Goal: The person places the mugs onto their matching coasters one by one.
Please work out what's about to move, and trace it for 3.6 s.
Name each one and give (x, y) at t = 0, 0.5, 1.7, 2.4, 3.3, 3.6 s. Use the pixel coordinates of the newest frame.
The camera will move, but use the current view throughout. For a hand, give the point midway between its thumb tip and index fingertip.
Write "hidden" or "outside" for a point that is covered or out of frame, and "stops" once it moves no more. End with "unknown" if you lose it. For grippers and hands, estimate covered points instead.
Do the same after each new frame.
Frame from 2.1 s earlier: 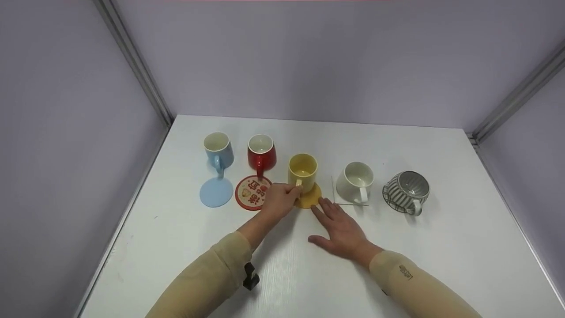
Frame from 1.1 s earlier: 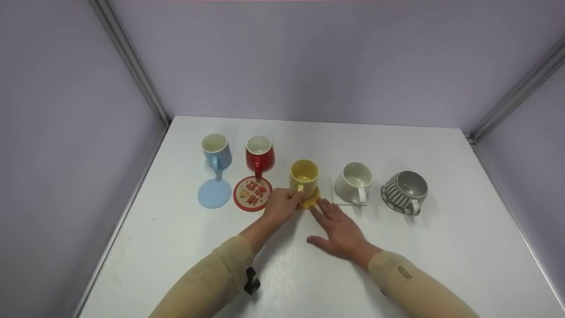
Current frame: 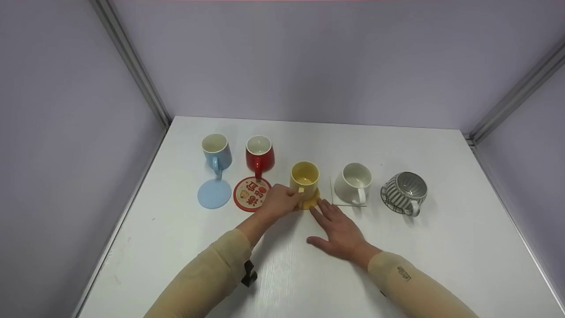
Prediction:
left hand: (300, 201) (301, 201) (304, 202) (274, 182) (249, 162) (250, 162)
right hand: (309, 223) (309, 223) (309, 223) (309, 224) (277, 250) (261, 242)

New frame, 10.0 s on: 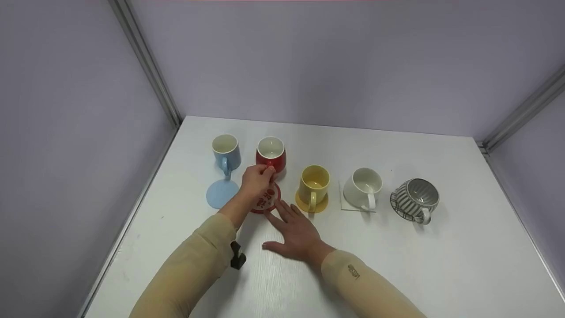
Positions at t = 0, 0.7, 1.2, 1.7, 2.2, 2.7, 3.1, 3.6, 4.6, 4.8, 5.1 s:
red mug: (271, 155) (266, 161) (264, 168) (262, 173) (262, 177) (260, 180) stops
left hand: (272, 171) (268, 178) (266, 185) (264, 189) (264, 193) (262, 196) (262, 199) stops

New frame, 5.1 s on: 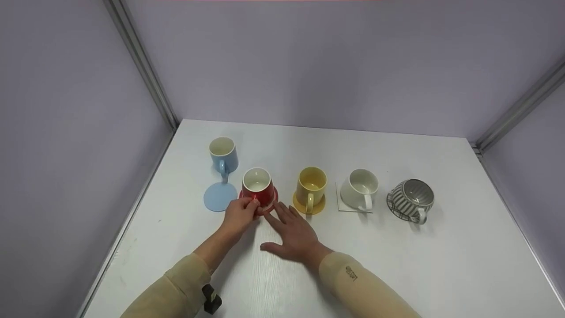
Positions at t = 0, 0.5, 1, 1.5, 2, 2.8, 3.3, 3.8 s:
left hand: (258, 205) (258, 205) (258, 205) (258, 204) (258, 206) (256, 205) (231, 191) (213, 173)
right hand: (261, 228) (261, 228) (261, 228) (261, 228) (261, 228) (261, 229) (263, 230) (253, 262)

